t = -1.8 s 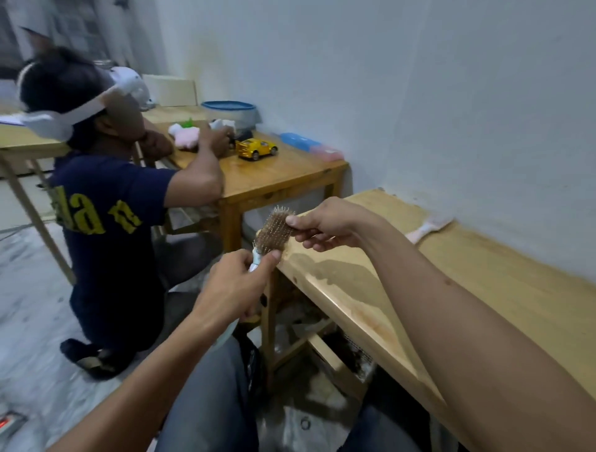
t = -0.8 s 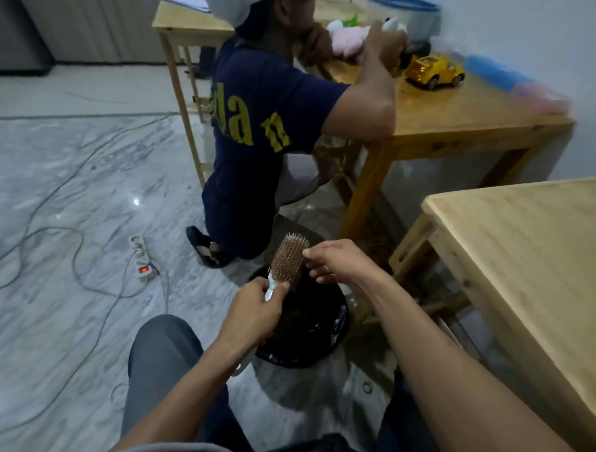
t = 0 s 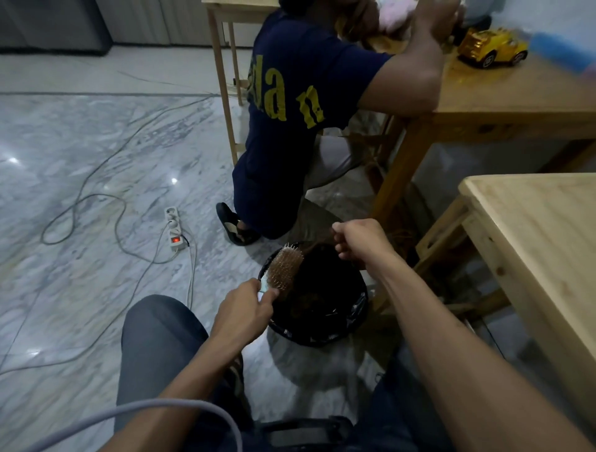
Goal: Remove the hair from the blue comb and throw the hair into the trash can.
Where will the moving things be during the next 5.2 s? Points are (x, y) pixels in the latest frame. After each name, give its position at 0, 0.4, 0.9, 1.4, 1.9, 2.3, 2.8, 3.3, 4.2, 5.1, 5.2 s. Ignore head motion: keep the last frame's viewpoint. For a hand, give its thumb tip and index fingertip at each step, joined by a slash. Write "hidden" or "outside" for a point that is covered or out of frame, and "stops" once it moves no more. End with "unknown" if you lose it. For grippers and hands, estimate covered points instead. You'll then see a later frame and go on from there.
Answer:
light blue hairbrush: (268, 284) (277, 287) (265, 285) (270, 293) (273, 285) (252, 290) (271, 282) (270, 279) (287, 266) (255, 241) (266, 250)
clump of brown hair: (287, 267) (300, 274) (287, 272) (309, 270) (294, 274) (317, 266) (299, 271) (315, 278) (311, 272) (324, 272) (321, 270)
left hand: (276, 282)/(262, 293) (285, 287)/(272, 296) (274, 286)/(262, 293) (278, 293)/(266, 296) (279, 284)/(268, 286) (256, 289)/(242, 288) (279, 281)/(267, 278) (278, 280)/(267, 284) (287, 282)/(293, 286) (256, 251)/(261, 250) (267, 258)/(271, 263)
right hand: (338, 226)/(333, 235) (327, 249)/(328, 245) (333, 239)/(341, 227) (348, 233)/(351, 236) (305, 251)/(315, 235) (354, 243)/(359, 245) (311, 255)/(313, 249) (332, 257)/(329, 235) (305, 269)/(306, 256) (334, 259)/(327, 259) (333, 271)/(326, 255)

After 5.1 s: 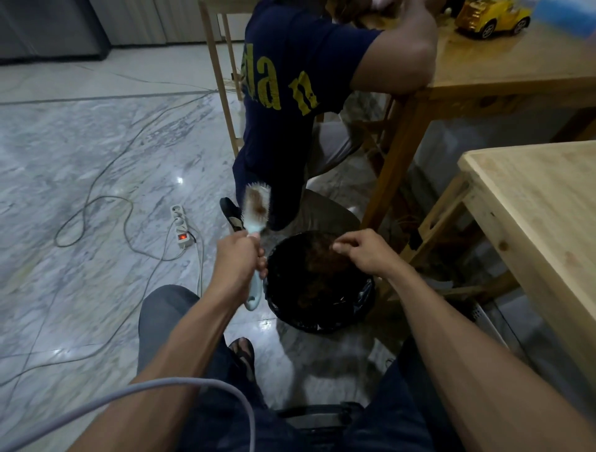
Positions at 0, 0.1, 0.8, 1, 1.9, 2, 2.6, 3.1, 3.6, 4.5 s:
light blue hairbrush: (254, 230) (265, 238) (275, 234) (254, 224) (289, 256) (291, 258) (287, 261) (270, 254) (296, 262) (287, 260)
clump of brown hair: (321, 255) (319, 254) (311, 286) (311, 286) (311, 286) (311, 286) (311, 286) (311, 286) hidden hidden
left hand: (256, 240)/(260, 238) (267, 246)/(271, 251) (277, 242)/(283, 249) (258, 234)/(264, 236) (289, 263)/(293, 272) (291, 264)/(296, 274) (289, 265)/(296, 275) (273, 259)/(280, 269) (296, 268)/(302, 261) (289, 266)/(297, 265)
right hand: (335, 245)/(329, 245) (335, 257)/(327, 241) (328, 226)/(328, 258) (355, 250)/(352, 268) (329, 233)/(327, 240) (324, 224)/(320, 239) (318, 230)/(318, 245) (351, 246)/(343, 243) (313, 239)/(315, 244) (341, 240)/(338, 245)

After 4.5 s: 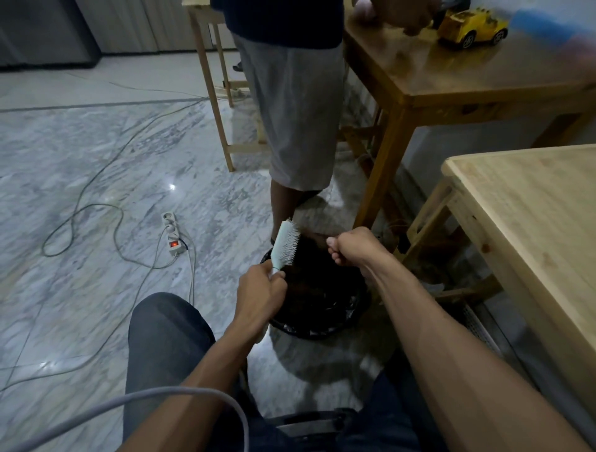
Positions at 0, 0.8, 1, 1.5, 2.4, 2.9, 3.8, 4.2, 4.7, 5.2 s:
light blue hairbrush: (277, 266) (277, 262) (279, 263) (283, 261) (286, 254) (270, 256) (289, 250) (268, 253) (266, 251) (289, 242)
left hand: (280, 272)/(288, 270) (279, 268)/(285, 264) (282, 268)/(287, 265) (284, 264)/(287, 260) (286, 252)/(291, 263) (270, 256)/(271, 265) (287, 262)/(287, 254) (260, 263)/(263, 263) (263, 259)/(262, 257) (290, 247)/(283, 245)
right hand: (331, 244)/(328, 249) (334, 255)/(332, 259) (330, 265)/(327, 255) (330, 240)/(332, 250) (321, 221)/(320, 242) (328, 253)/(321, 258) (314, 218)/(309, 228) (324, 225)/(320, 238) (337, 248)/(339, 230) (321, 210)/(323, 216)

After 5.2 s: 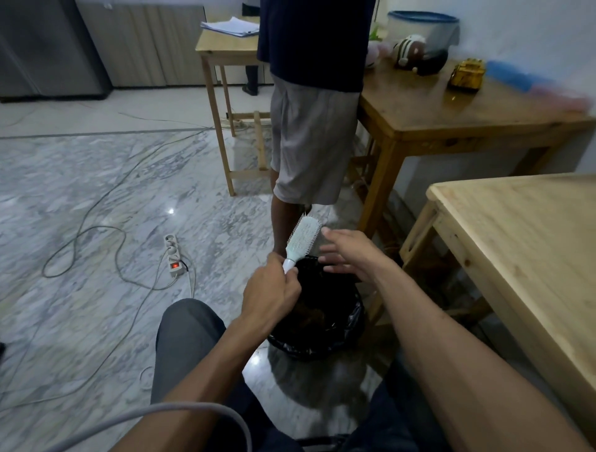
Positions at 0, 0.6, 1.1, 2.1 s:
light blue hairbrush: (292, 259) (402, 188) outside outside
left hand: (293, 263)/(286, 262) (396, 211)/(395, 196) outside outside
right hand: (321, 230)/(322, 236) (434, 159)/(435, 163) outside outside

